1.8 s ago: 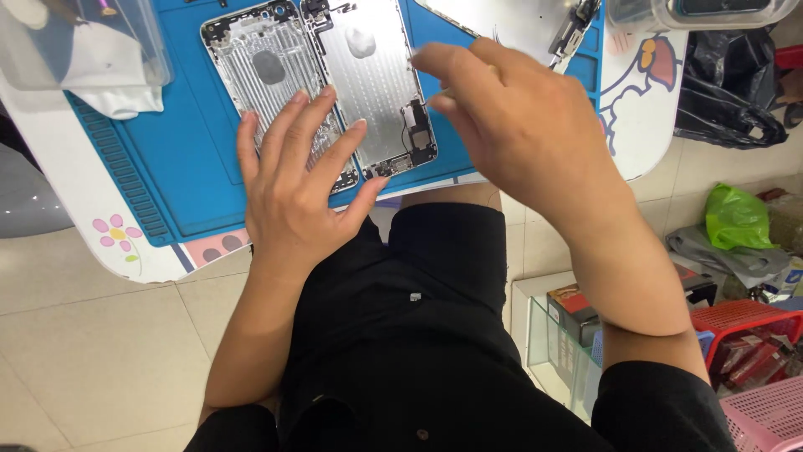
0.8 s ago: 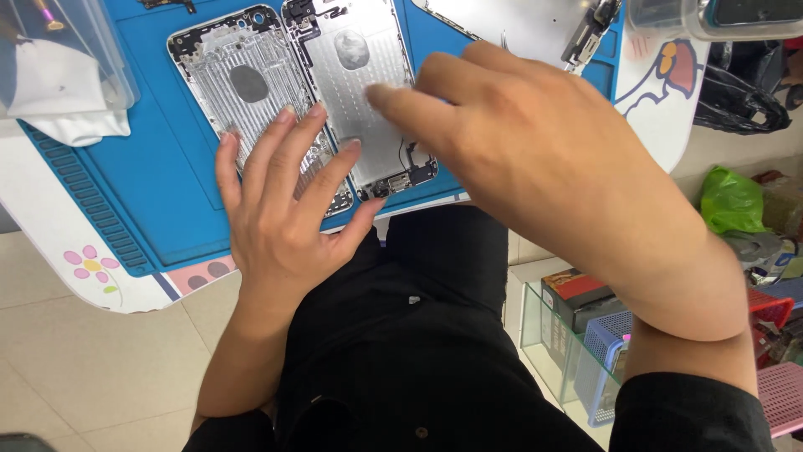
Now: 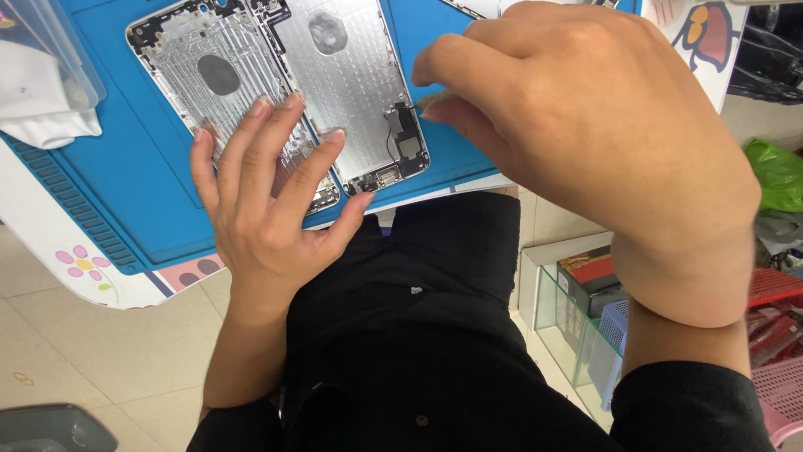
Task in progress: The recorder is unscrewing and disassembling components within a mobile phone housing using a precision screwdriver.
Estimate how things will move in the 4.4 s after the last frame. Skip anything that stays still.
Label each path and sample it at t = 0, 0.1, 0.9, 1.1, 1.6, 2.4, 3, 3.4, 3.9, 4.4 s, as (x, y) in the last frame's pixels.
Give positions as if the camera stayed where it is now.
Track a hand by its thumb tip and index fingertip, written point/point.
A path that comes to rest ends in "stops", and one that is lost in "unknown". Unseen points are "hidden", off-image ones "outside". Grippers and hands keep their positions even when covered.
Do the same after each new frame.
brass precision screwdriver: (437, 100) (461, 97) (494, 93) (475, 92) (468, 92) hidden hidden hidden hidden (419, 131)
right hand: (438, 115)/(457, 79) (452, 116)/(462, 81) (520, 89)/(487, 62) (487, 85)/(467, 67) (462, 88)/(451, 69) (448, 115)/(466, 117) (438, 97)/(429, 77) (390, 103)/(422, 91) unknown

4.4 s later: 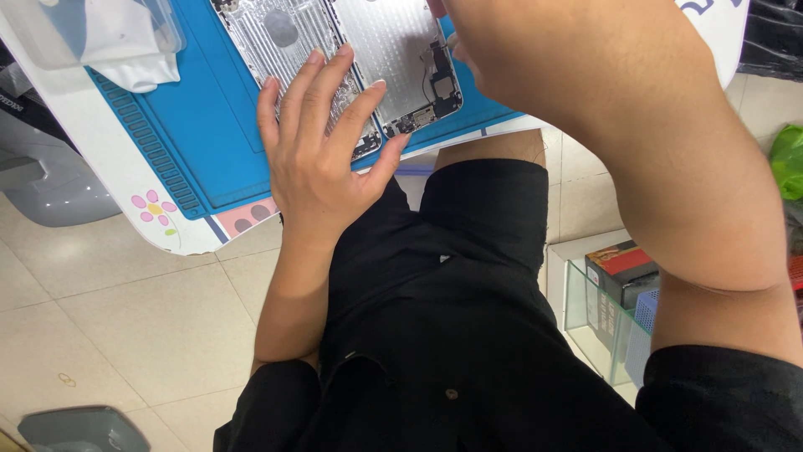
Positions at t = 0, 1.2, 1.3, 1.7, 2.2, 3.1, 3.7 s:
brass precision screwdriver: (459, 53) (524, 93) (518, 97) (519, 99) (517, 101) (540, 78) (509, 50)
right hand: (463, 29)/(471, 8) (499, 84)/(518, 72) (491, 89)/(512, 76) (496, 97)/(513, 86) (496, 95)/(510, 87) (504, 78)/(527, 64) (520, 56)/(497, 43)

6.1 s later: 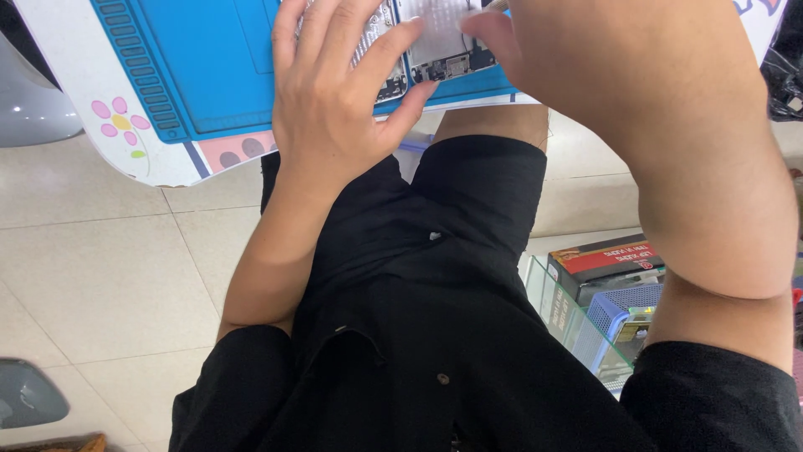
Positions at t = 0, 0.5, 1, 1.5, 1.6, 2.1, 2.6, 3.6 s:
brass precision screwdriver: (498, 6) (505, 5) (512, 4) (621, 7) (596, 30) (579, 41) (582, 31) (576, 24)

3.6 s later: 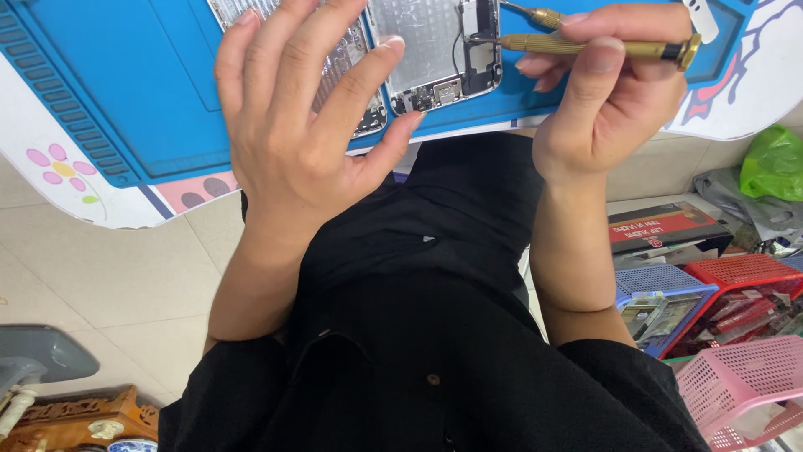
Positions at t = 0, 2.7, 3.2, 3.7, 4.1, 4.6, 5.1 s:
brass precision screwdriver: (585, 48) hidden hidden (643, 28) (592, 32) (607, 87) (583, 104)
left hand: (395, 121)/(393, 55) (419, 106)/(407, 49) (413, 108)/(403, 48) (415, 118)/(419, 45) (407, 118)/(425, 50) (398, 136)/(429, 57) (396, 138)/(429, 53)

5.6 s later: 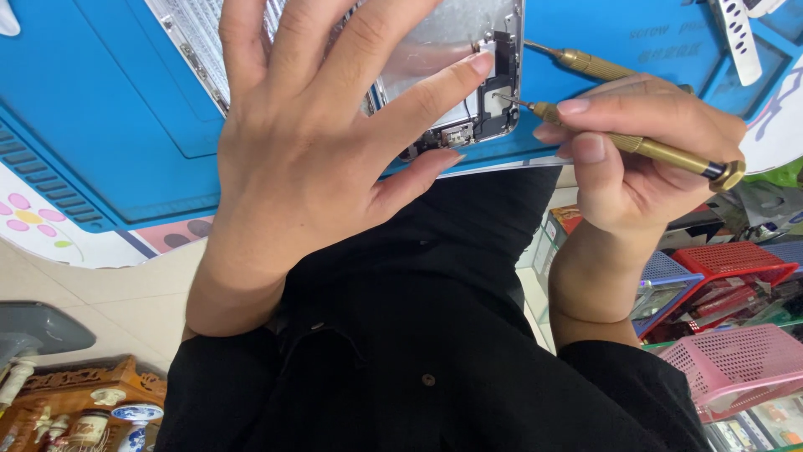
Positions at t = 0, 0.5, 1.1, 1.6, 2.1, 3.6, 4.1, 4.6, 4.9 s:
brass precision screwdriver: (627, 142) (621, 141) (622, 140) (622, 138) (641, 134) hidden (562, 93) (624, 189) (594, 153)
left hand: (410, 169)/(459, 78) (413, 166)/(458, 78) (412, 161)/(460, 77) (408, 159)/(467, 96) (409, 159)/(465, 99) (428, 142)/(354, 103) (433, 129)/(373, 64) (419, 132)/(372, 68) (420, 148)/(386, 79)
right hand: (576, 128)/(577, 114) (576, 121)/(576, 111) (579, 124)/(583, 105) (574, 117)/(575, 107) (599, 118)/(590, 110) (617, 78)/(564, 107) (613, 85)/(574, 96) (562, 192)/(573, 186) (541, 174)/(559, 167)

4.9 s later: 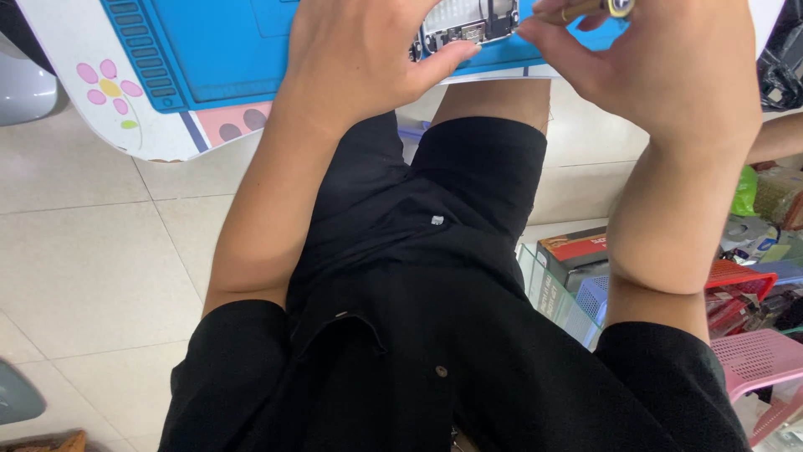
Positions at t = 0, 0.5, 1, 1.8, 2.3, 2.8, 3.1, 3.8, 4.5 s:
brass precision screwdriver: (581, 10) (562, 32) hidden hidden (539, 27) (547, 37) (553, 37) (627, 27) (641, 16)
right hand: (549, 39)/(561, 27) (543, 53)/(551, 37) (551, 24)/(540, 1) (536, 40)/outside (526, 36)/outside (556, 30)/(522, 23) (559, 46)/(523, 20) (613, 44)/(613, 43) (635, 24)/outside

